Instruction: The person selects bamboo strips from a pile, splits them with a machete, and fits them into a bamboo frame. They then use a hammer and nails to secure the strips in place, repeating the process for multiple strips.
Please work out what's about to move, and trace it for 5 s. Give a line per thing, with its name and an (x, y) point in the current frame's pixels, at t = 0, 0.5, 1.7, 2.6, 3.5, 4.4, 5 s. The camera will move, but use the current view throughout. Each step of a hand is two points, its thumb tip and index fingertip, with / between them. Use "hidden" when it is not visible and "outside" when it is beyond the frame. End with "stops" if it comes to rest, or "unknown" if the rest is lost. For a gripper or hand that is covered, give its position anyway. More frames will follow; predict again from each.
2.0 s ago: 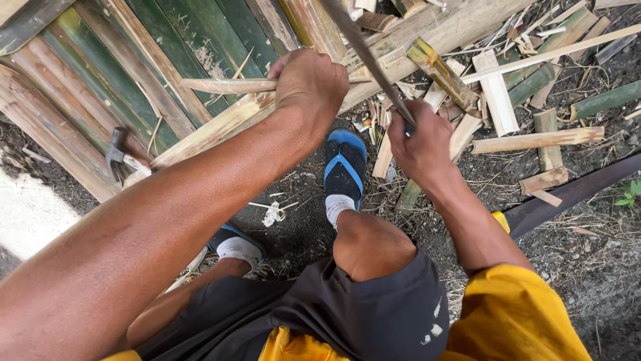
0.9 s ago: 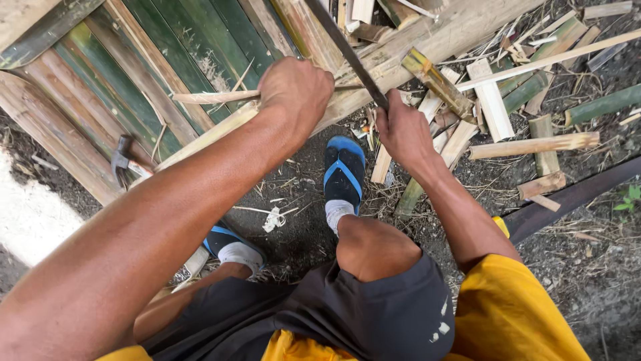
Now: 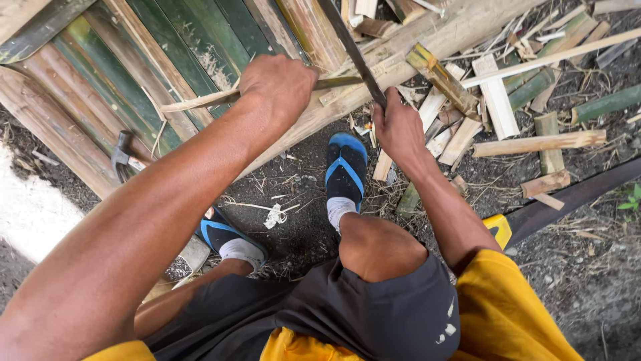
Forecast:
machete with blue handle: (355, 54) (367, 56) (339, 67) (386, 89) (367, 65) (373, 84) (376, 85)
short bamboo strip with curved tip: (258, 91) (257, 93) (302, 121) (269, 36) (289, 101) outside (276, 5)
left hand: (286, 94)/(293, 85) (286, 88)/(296, 85) (302, 135)/(289, 115) (272, 65)/(262, 33) (290, 127)/(284, 96) outside outside
right hand: (374, 103)/(385, 101) (383, 106)/(393, 100) (345, 123)/(349, 126) (373, 124)/(374, 128) (370, 118)/(377, 124) (368, 123)/(371, 129) (369, 126)/(371, 132)

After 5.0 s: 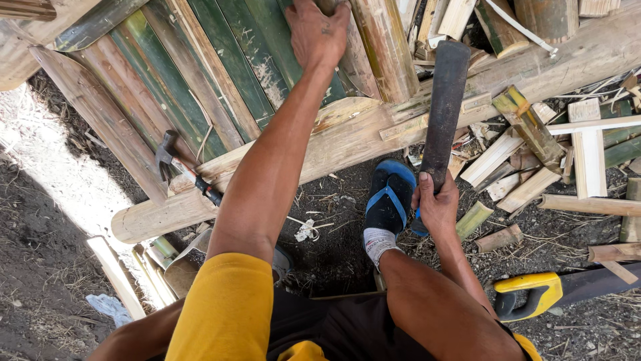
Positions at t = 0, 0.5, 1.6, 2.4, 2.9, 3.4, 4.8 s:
machete with blue handle: (441, 132) (508, 121) (482, 160) stops
claw hammer: (192, 178) (192, 178) (180, 159) (357, 30) outside outside outside
short bamboo strip with curved tip: (346, 40) (327, 41) (327, 41) (327, 41) (330, 35) (334, 40) (334, 13)
right hand: (423, 174)/(423, 179) (453, 182)/(487, 169) (219, 194)/(211, 168) (382, 67)/(395, 30) outside outside (340, 12)/outside

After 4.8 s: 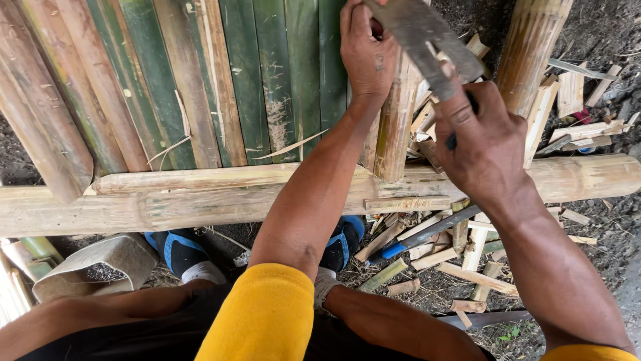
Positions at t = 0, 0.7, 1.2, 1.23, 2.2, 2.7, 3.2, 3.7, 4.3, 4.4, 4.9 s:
claw hammer: (441, 72) (417, 34) (434, 70) (441, 82) (462, 221) (546, 333) outside outside outside outside (89, 353)
short bamboo strip with curved tip: (381, 70) (378, 48) (374, 46) (375, 47) (488, 76) (469, 294) outside outside outside outside outside
left hand: (388, 21)/(375, 5) (392, 62)/(365, 29) (386, 59)/(359, 27) (385, 59)/(358, 26) (470, 140)/(461, 108) (367, 299)/(384, 266) outside outside outside outside outside
right hand: (446, 105)/(447, 70) (448, 100)/(428, 44) (437, 115)/(433, 68) (437, 120)/(437, 79) (461, 240)/(466, 225) (511, 341)/(530, 320) outside outside outside outside outside/(120, 337)

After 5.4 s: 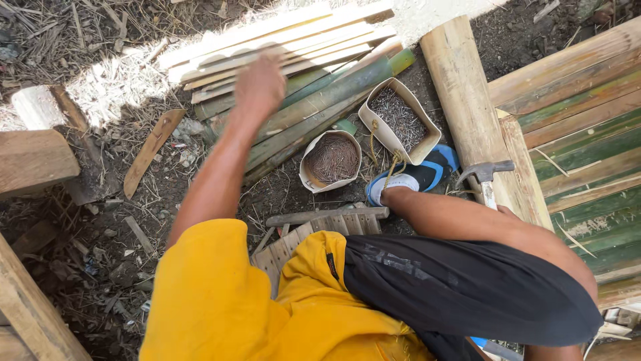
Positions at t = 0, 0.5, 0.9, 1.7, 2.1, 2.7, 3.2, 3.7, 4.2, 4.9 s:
claw hammer: (489, 196) (503, 214) (503, 220) (506, 218) (498, 222) (515, 202) (529, 195) (527, 190) (529, 192) (524, 197)
long green bamboo strip: (320, 98) (325, 116) (320, 128) (327, 134) (323, 138) (314, 143) (274, 105) (271, 102) (283, 96) (312, 129)
left hand: (272, 73)/(273, 54) (306, 138)/(301, 121) (306, 120)/(333, 124) (316, 126)/(328, 129) (313, 128)/(323, 135) (307, 129)/(318, 133) (281, 114)/(284, 96) (295, 131)/(293, 123) (273, 115)/(269, 96) (286, 109)/(283, 94)
right hand: (467, 205)/(456, 194) (416, 201)/(412, 190) (379, 195)/(377, 185) (472, 226)/(471, 218) (495, 232)/(495, 229) (520, 209)/(509, 210) (526, 203)/(519, 204) (518, 206)/(519, 202) (516, 210)/(516, 209) (511, 210)/(510, 210)

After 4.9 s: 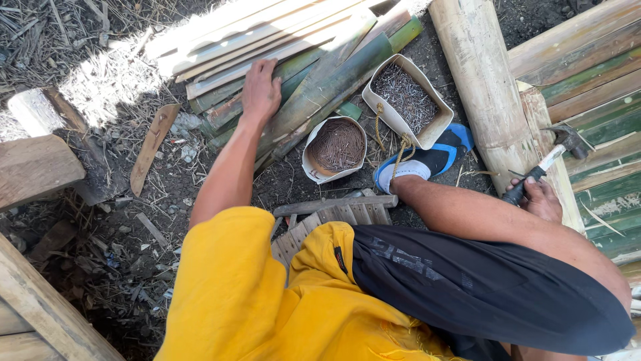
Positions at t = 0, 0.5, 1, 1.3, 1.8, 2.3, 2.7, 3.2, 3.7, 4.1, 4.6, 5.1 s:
machete with blue handle: (542, 316) (542, 316) (542, 316) (542, 316) (498, 315) (493, 315) (560, 346) (577, 329) (574, 325) (580, 336) (567, 324) (555, 314)
claw hammer: (545, 164) (531, 164) (594, 219) stops
long green bamboo strip: (311, 100) (310, 95) outside (636, 16) (516, 212) (537, 234) (606, 224) (600, 222) (600, 219) (602, 225) (596, 219) (586, 219)
left hand: (281, 79)/(276, 62) (304, 112)/(305, 83) outside outside (550, 216)/(547, 198) (557, 253)/(564, 234) (563, 277)/(555, 275) (548, 270)/(555, 272) (544, 270)/(551, 272) (550, 271)/(553, 275) (550, 271)/(547, 271) (552, 265)/(544, 264)
right hand: (530, 179)/(528, 180) (514, 179)/(513, 177) outside (511, 291)/(507, 289) (432, 278)/(428, 285) (432, 286)/(431, 292) (479, 315)/(481, 315) (494, 300)/(495, 303) (493, 295)/(492, 299) (502, 300)/(503, 305) (493, 289)/(492, 296) (485, 282)/(484, 288)

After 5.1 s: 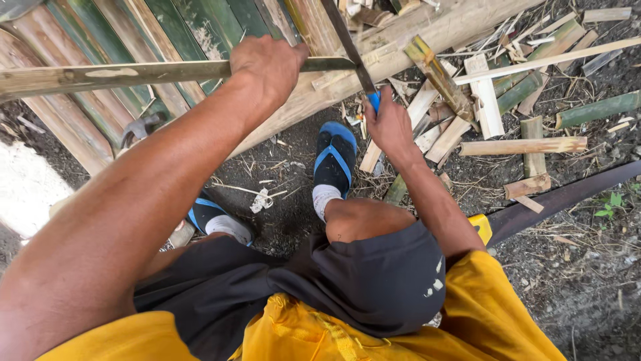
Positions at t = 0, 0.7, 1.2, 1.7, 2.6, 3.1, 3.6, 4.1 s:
machete with blue handle: (354, 55) (365, 57) (360, 46) (373, 52) (376, 52) (461, 50) (326, 62) (357, 33)
long green bamboo strip: (180, 71) (283, 116) (285, 28) (284, 19) (300, 42) (279, 49) (302, 111) (350, 72)
left hand: (276, 70)/(292, 58) (299, 122)/(288, 106) outside outside (301, 84)/(319, 56) (323, 66)/(314, 39) (338, 94)/(317, 86) (318, 151)/(309, 119)
right hand: (366, 100)/(381, 95) (360, 106)/(359, 108) (348, 113)/(352, 110) (342, 118)/(352, 111) (346, 120)/(357, 113) (410, 105)/(422, 102) (354, 118)/(363, 97) (369, 103)/(382, 94)

